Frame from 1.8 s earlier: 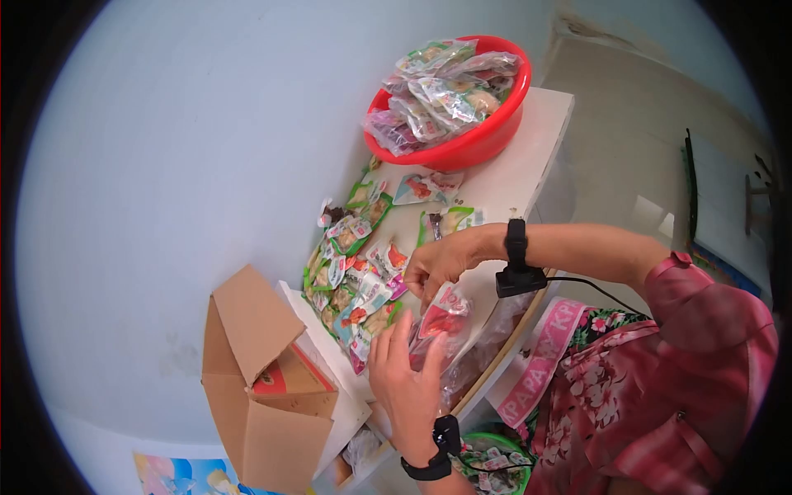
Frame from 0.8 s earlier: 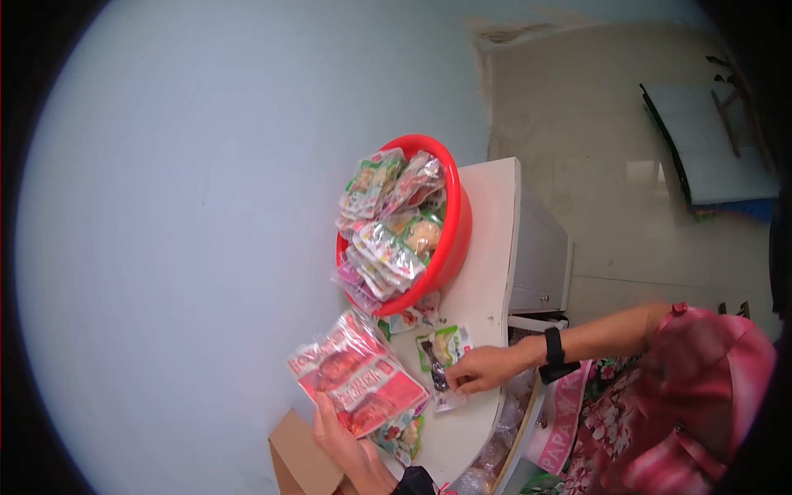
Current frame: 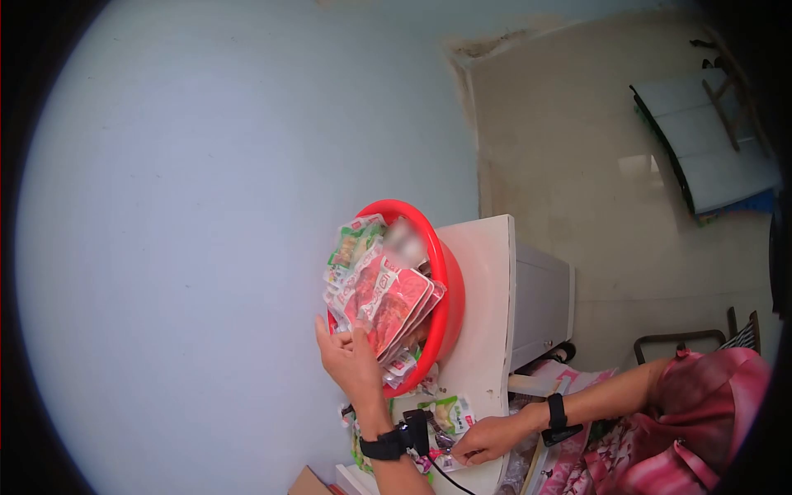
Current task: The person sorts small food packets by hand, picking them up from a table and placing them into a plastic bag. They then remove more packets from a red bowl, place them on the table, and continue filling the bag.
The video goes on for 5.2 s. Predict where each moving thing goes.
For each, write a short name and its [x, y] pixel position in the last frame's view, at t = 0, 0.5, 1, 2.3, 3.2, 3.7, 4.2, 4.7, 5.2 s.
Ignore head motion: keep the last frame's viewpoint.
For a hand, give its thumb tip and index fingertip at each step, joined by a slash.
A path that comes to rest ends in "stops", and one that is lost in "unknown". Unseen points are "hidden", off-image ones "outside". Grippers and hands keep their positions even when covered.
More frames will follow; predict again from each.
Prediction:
clear bag of red snack packets: [389, 299] [402, 288] [399, 282] [388, 297] stops
dark drumstick snack packet: [445, 442] [445, 442] [445, 442] [445, 442] [445, 442] [445, 442] [445, 442] [445, 442] [413, 413]
left hand: [358, 324]/[328, 317] [415, 290]/[389, 262] [426, 296]/[403, 261] outside outside outside outside outside outside
right hand: [471, 465]/[473, 460] [473, 465]/[471, 461] [475, 465]/[475, 461] [466, 461]/[464, 459] [460, 474]/[455, 465] outside outside/[460, 493] [467, 489]/[475, 483] [452, 451]/[434, 447]

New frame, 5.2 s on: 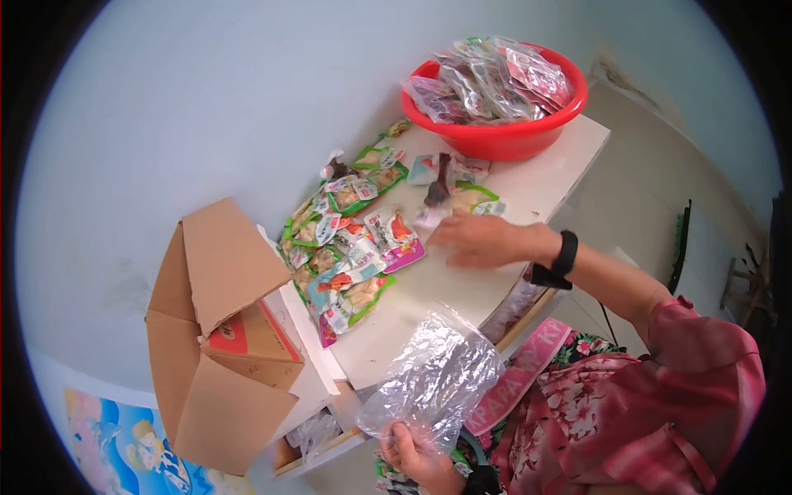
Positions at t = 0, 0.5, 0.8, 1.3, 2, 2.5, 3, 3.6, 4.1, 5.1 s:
clear zip bag: [433, 379] [423, 383] [426, 342] [437, 299] [446, 290] [455, 287] [453, 288] [439, 295] [438, 299] [455, 291]
purple and white snack packet: [397, 240] [397, 240] [397, 240] [397, 240] [397, 240] [405, 235] [410, 230] stops
light blue snack packet: [345, 275] [345, 275] [345, 275] [345, 275] [345, 275] [345, 275] [345, 275] [345, 275] [355, 255] [362, 251]
left hand: [405, 426]/[393, 418] [399, 434]/[382, 412] [373, 407]/[357, 392] [446, 326]/[410, 299] [453, 315]/[421, 291] [420, 231]/[388, 222] [417, 236]/[407, 209] [386, 250]/[366, 225] [352, 280]/[332, 255] [362, 279]/[353, 262]
right hand: [451, 260]/[433, 243] [458, 324]/[436, 297] [470, 292]/[469, 288] [461, 269]/[462, 252] [487, 271]/[483, 259] [487, 275]/[488, 266] [485, 276]/[487, 267] [484, 271]/[487, 264] [484, 272]/[485, 266] [493, 280]/[493, 270]

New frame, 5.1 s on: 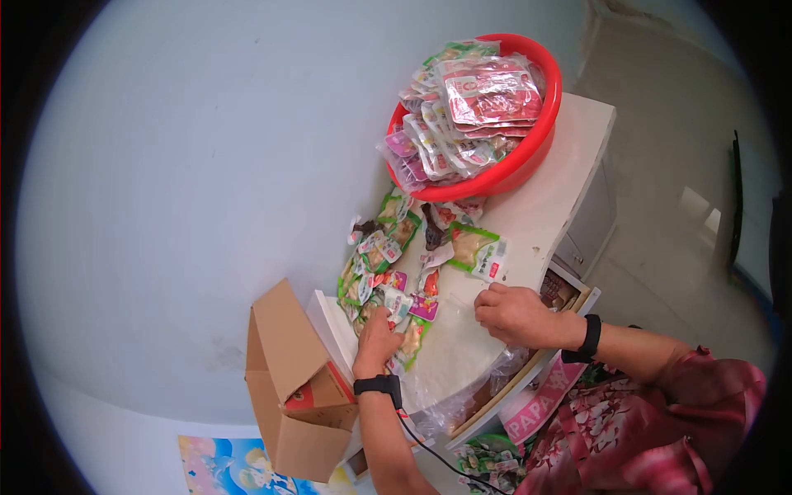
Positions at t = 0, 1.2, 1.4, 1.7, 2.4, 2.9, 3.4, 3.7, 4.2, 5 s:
clear zip bag: [455, 346] [459, 345] [453, 353] [453, 355] [445, 354] [454, 346] [453, 348] [444, 349] [432, 375] [434, 390]
purple and white snack packet: [427, 292] [427, 292] [427, 292] [427, 292] [427, 292] [427, 292] [427, 292] [427, 292] [427, 292] [450, 273]
light blue snack packet: [394, 307] [420, 241] stops
green-edged packet of yellow snack: [411, 342] [411, 342] [411, 342] [411, 344] [376, 320] [388, 227] [393, 213] stops
green snack packet: hidden hidden [372, 320] [372, 320] [372, 320] [372, 320] [372, 320] [377, 311] [397, 318] [444, 322]
green snack packet: hidden hidden hidden hidden hidden hidden hidden hidden [392, 305] [431, 291]
left hand: [397, 331]/[388, 317] [398, 265]/[378, 251] [366, 341]/[347, 327] [410, 388]/[382, 361] [355, 350]/[355, 348] [365, 263]/[367, 262] [390, 293]/[366, 287] [394, 314]/[367, 310] [413, 329]/[392, 310] [442, 342]/[436, 316]
right hand: [494, 328]/[490, 321] [494, 328]/[490, 320] [494, 328]/[488, 320] [491, 326]/[487, 321] [490, 325]/[484, 321] [494, 328]/[488, 321] [495, 329]/[488, 322] [493, 328]/[486, 322] [475, 367]/[469, 361] [465, 374]/[454, 368]

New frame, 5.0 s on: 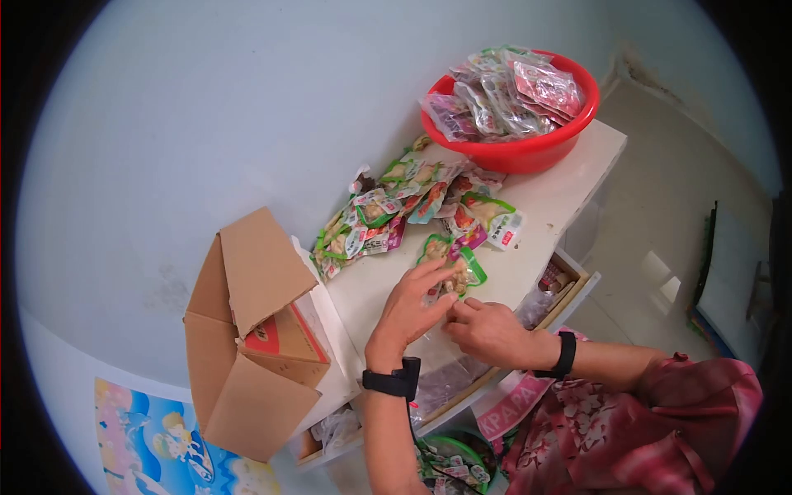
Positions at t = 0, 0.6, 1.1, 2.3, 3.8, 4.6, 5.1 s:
clear zip bag: [427, 355] [416, 362] [414, 361] [443, 337] [428, 344] [448, 319] [417, 335]
green snack packet: [463, 271] [463, 277] [471, 278] [524, 285] [489, 308] [471, 320] [416, 349]
left hand: [451, 297]/[448, 268] [472, 338]/[449, 334] [476, 336]/[455, 336] [471, 329]/[470, 325] [450, 324]/[450, 322] [518, 297]/[515, 291] [474, 317]/[470, 313]
right hand: [465, 340]/[455, 332] [485, 287]/[481, 276] [488, 294]/[488, 255] [530, 290]/[538, 287] [504, 305]/[504, 297] [503, 302]/[497, 298] [471, 325]/[454, 320]

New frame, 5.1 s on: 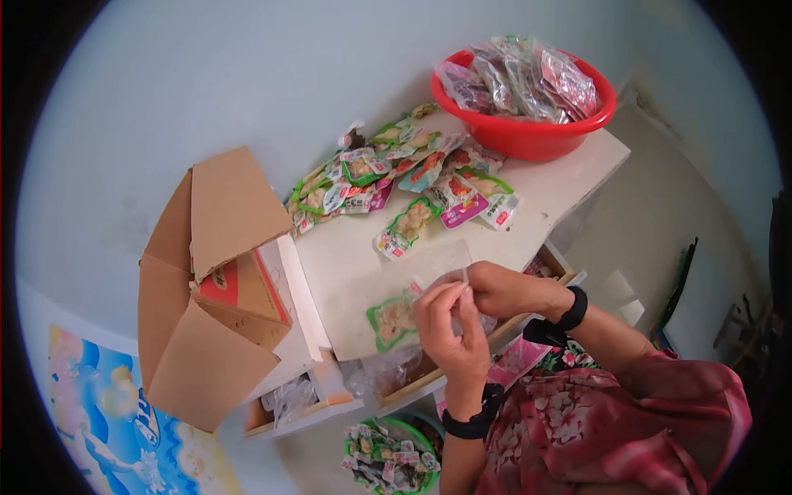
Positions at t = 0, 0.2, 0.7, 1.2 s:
clear zip bag: [398, 303] [388, 312] [387, 319] [398, 304]
green snack packet: [408, 225] [408, 225] [407, 233] [456, 205]
left hand: [464, 291]/[461, 286] [441, 302]/[437, 299] [450, 305]/[445, 303] [454, 302]/[448, 307]
right hand: [455, 302]/[436, 294] [459, 267]/[448, 268] [417, 238]/[398, 235] [465, 200]/[464, 185]

